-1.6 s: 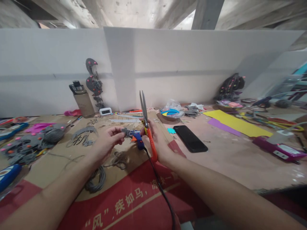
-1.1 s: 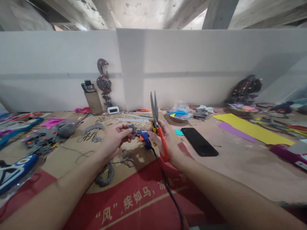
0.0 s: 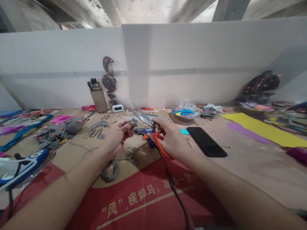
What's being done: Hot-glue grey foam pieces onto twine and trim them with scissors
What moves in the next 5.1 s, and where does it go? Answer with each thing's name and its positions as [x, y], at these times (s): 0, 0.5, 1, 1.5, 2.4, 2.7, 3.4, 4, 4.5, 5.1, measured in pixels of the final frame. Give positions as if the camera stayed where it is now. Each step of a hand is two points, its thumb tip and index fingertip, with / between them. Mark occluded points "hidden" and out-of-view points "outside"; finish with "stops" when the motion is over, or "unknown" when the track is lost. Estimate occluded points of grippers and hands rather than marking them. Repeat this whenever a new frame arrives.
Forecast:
small grey foam piece: [134, 122] [127, 118] [128, 119] [128, 120] [127, 120] [126, 120] [128, 120] [128, 122] [129, 122] [129, 124]
left hand: [136, 124]/[134, 125] [128, 118]/[126, 120] [129, 119]/[124, 122] [129, 119]/[125, 122] [127, 119]/[124, 120] [126, 120]/[125, 120] [132, 123]/[130, 124] [133, 125]/[132, 125] [133, 126]/[132, 127] [132, 127]/[131, 129]
right hand: [150, 133]/[150, 121] [160, 133]/[152, 122] [159, 134]/[151, 124] [162, 132]/[152, 123] [161, 133]/[152, 125] [157, 133]/[152, 124] [157, 134]/[152, 123] [159, 132]/[152, 123] [158, 132]/[152, 122] [160, 133]/[152, 124]

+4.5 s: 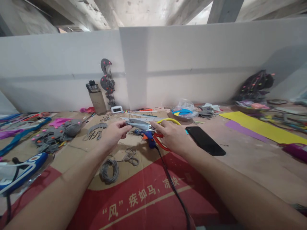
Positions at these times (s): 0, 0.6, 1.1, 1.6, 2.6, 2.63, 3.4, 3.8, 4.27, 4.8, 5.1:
scissors with red and yellow handles: [154, 129] [153, 130] [154, 131] [154, 129] [150, 135] [149, 135] [149, 136] [147, 137] [147, 137] stops
small grey foam piece: [128, 123] [128, 125] [128, 125] [127, 123] [122, 117] [122, 117] [128, 120] [129, 122] [128, 122] [126, 123] [126, 124]
left hand: [133, 127]/[132, 128] [131, 127]/[130, 130] [130, 127]/[129, 129] [129, 127]/[128, 128] [124, 121]/[125, 113] [125, 121]/[125, 112] [131, 123]/[126, 113] [133, 124]/[129, 120] [132, 125]/[125, 117] [132, 126]/[128, 118] [133, 128]/[128, 120]
right hand: [158, 132]/[151, 122] [160, 133]/[151, 124] [159, 134]/[152, 126] [158, 131]/[152, 121] [145, 140]/[143, 129] [145, 141]/[143, 128] [145, 140]/[142, 133] [141, 141]/[140, 137] [141, 142]/[139, 136] [141, 144]/[140, 140] [141, 144]/[140, 141]

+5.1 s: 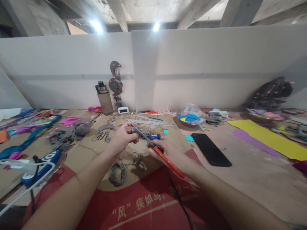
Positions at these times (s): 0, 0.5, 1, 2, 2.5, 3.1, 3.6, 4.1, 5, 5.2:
scissors with red and yellow handles: [154, 146] [154, 146] [155, 144] [161, 139] [157, 142] [156, 144] [158, 141] [160, 140] [158, 143] [158, 143]
small grey foam piece: [135, 130] [135, 130] [134, 129] [139, 126] [137, 124] [139, 128] [138, 128] [130, 121] stops
left hand: [142, 134]/[137, 126] [142, 135]/[137, 126] [140, 134]/[136, 125] [139, 128]/[138, 124] [137, 126]/[136, 124] [140, 130]/[136, 127] [142, 132]/[138, 125] [131, 122]/[129, 122] [134, 124]/[131, 123] [133, 124]/[131, 123]
right hand: [149, 152]/[148, 147] [149, 152]/[149, 149] [153, 153]/[150, 143] [153, 140]/[152, 135] [152, 145]/[148, 141] [151, 149]/[147, 140] [153, 144]/[150, 136] [160, 143]/[155, 133] [159, 146]/[154, 138] [158, 146]/[154, 138]

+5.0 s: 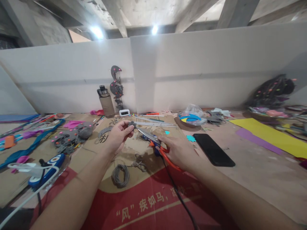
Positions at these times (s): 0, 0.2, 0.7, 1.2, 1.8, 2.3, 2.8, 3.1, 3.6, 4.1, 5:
left hand: [135, 126]/[133, 125] [135, 126]/[132, 125] [135, 127]/[132, 125] [135, 127]/[132, 126] [134, 127]/[132, 125] [132, 126]/[130, 124] [133, 125]/[131, 121] [133, 128]/[131, 118] [135, 129]/[135, 118] [135, 129]/[136, 118] [136, 130]/[134, 119]
right hand: [161, 147]/[156, 139] [160, 147]/[156, 140] [160, 147]/[155, 142] [161, 148]/[156, 140] [162, 147]/[157, 141] [159, 148]/[158, 144] [155, 148]/[151, 140] [156, 149]/[154, 148] [155, 150]/[154, 151] stops

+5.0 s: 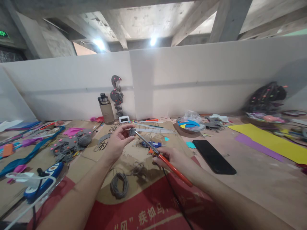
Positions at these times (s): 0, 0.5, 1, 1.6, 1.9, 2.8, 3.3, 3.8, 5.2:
scissors with red and yellow handles: [158, 155] [158, 155] [158, 156] [157, 157] [157, 156] [156, 161] [144, 154] [142, 157] [147, 175]
small grey foam piece: [132, 132] [133, 134] [132, 134] [131, 135] [131, 135] [121, 129] [122, 132] [122, 133] [130, 134]
left hand: [135, 137]/[133, 126] [133, 133]/[133, 127] [132, 135]/[131, 133] [133, 137]/[132, 133] [133, 136]/[132, 134] [122, 128]/[120, 127] [123, 130]/[121, 129] [124, 132]/[122, 130] [132, 135]/[131, 131]
right hand: [153, 158]/[153, 159] [155, 159]/[152, 157] [155, 161]/[151, 157] [157, 160]/[151, 156] [157, 160]/[152, 156] [151, 165]/[152, 165] [137, 155]/[139, 159] [135, 160]/[138, 162] [141, 148]/[138, 149]

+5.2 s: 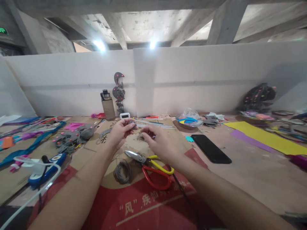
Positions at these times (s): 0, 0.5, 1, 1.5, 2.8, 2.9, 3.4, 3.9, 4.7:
small grey foam piece: [133, 124] [146, 132] [147, 133] [148, 133] [145, 128] [145, 128] [140, 128] [143, 129] [137, 126]
left hand: [136, 124]/[134, 121] [149, 134]/[148, 130] [150, 135]/[148, 133] [152, 136]/[149, 134] [149, 132]/[145, 123] [149, 132]/[145, 123] [144, 131]/[144, 121] [146, 132]/[144, 126] [140, 127]/[137, 121]
right hand: [144, 135]/[142, 136] [149, 133]/[149, 134] [150, 134]/[151, 137] [151, 135]/[151, 137] [152, 135]/[149, 135] [154, 136]/[150, 135] [153, 131]/[150, 131] [158, 135]/[154, 134] [151, 147]/[153, 153]

